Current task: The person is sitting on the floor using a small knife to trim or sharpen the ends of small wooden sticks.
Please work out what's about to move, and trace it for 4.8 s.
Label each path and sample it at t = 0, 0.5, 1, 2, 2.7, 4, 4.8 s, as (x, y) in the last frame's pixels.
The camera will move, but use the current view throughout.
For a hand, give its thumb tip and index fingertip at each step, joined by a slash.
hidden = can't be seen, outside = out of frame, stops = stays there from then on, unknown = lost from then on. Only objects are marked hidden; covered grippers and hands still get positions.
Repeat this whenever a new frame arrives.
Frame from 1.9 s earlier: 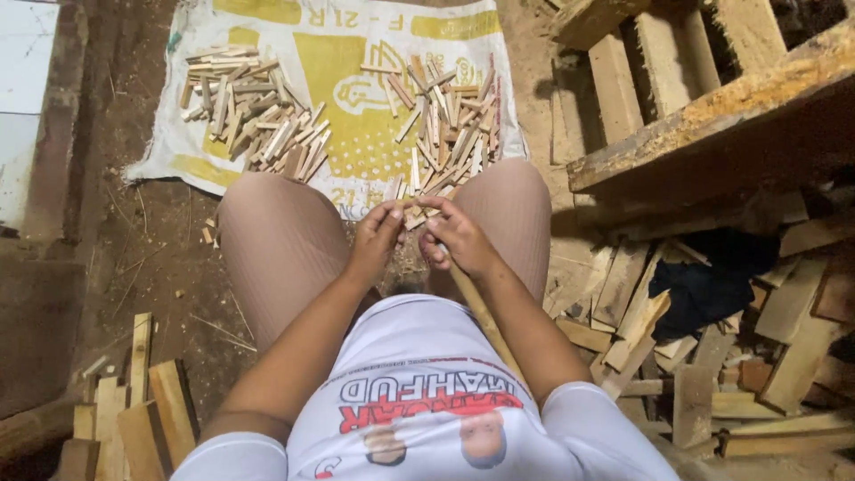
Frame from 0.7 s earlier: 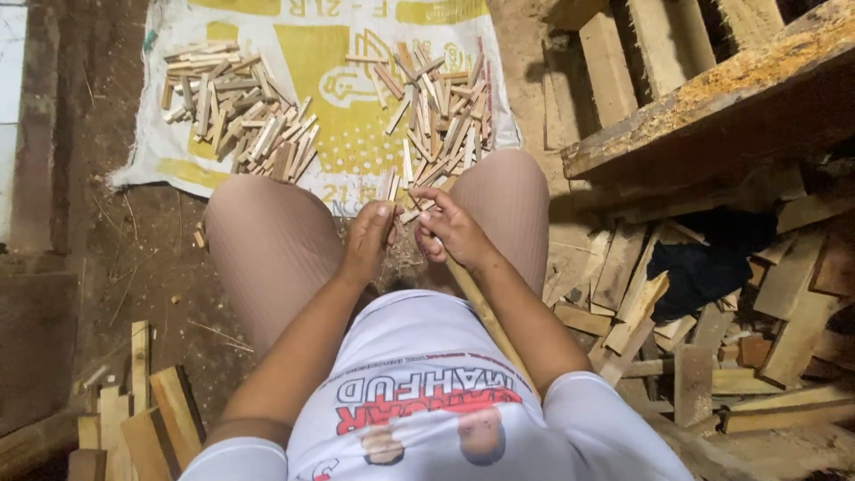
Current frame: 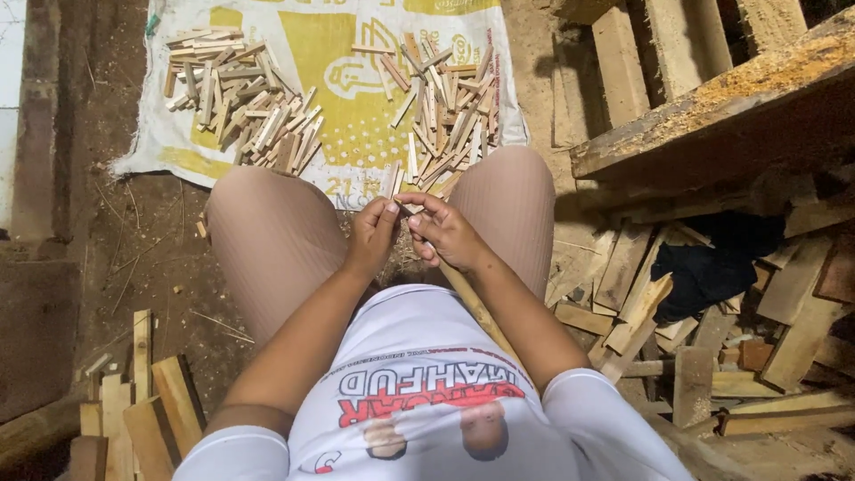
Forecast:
knife with long wooden handle: (461, 285) (468, 278) (463, 279) (466, 285) (480, 279) (466, 285) (467, 283)
small pale wooden stick: (394, 204) (355, 208) (377, 210) (397, 212) (402, 218) (398, 205) (395, 195)
left hand: (392, 204)/(403, 221) (345, 191)/(365, 224) (331, 185)/(361, 198) (407, 221)/(403, 210) (413, 217)/(406, 211) (398, 202)/(400, 202) (386, 199)/(402, 203)
right hand: (412, 221)/(401, 199) (429, 211)/(424, 194) (409, 228)/(408, 211) (419, 222)/(414, 197) (445, 209)/(434, 189) (419, 218)/(413, 193) (425, 214)/(417, 189)

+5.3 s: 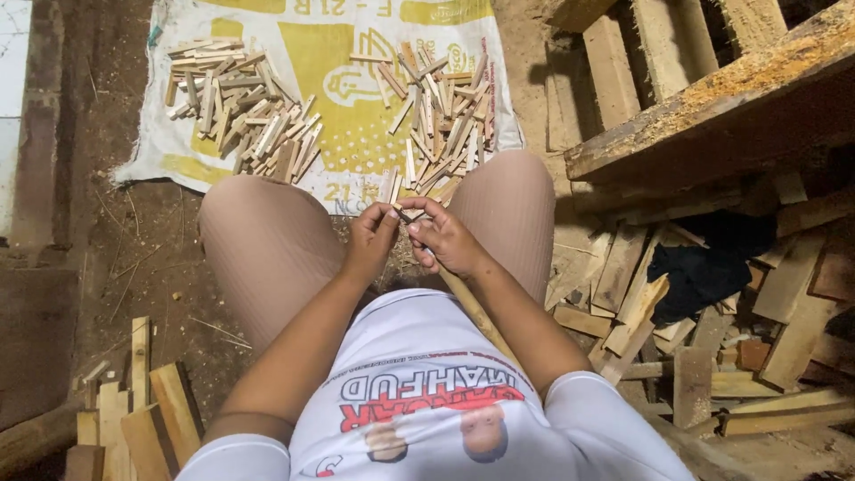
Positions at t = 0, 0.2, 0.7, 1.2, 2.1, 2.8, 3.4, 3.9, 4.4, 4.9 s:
knife with long wooden handle: (462, 294) (463, 294) (464, 289) (460, 292) (455, 262) (371, 190) (352, 171) (376, 151) (360, 133) (486, 279)
small pale wooden stick: hidden hidden hidden hidden hidden hidden hidden hidden (278, 92) (396, 239)
left hand: (394, 210)/(403, 220) (394, 210)/(403, 219) (392, 209)/(402, 218) (385, 209)/(400, 228) (386, 218)/(377, 193) (178, 233)/(188, 229) unknown
right hand: (413, 227)/(404, 203) (415, 229)/(406, 204) (416, 223)/(405, 201) (412, 228)/(402, 199) (399, 205)/(404, 214) (328, 112)/(331, 121) (326, 117)/(335, 122) (367, 124)/(373, 121) (291, 100)/(295, 96) (451, 194)/(423, 185)

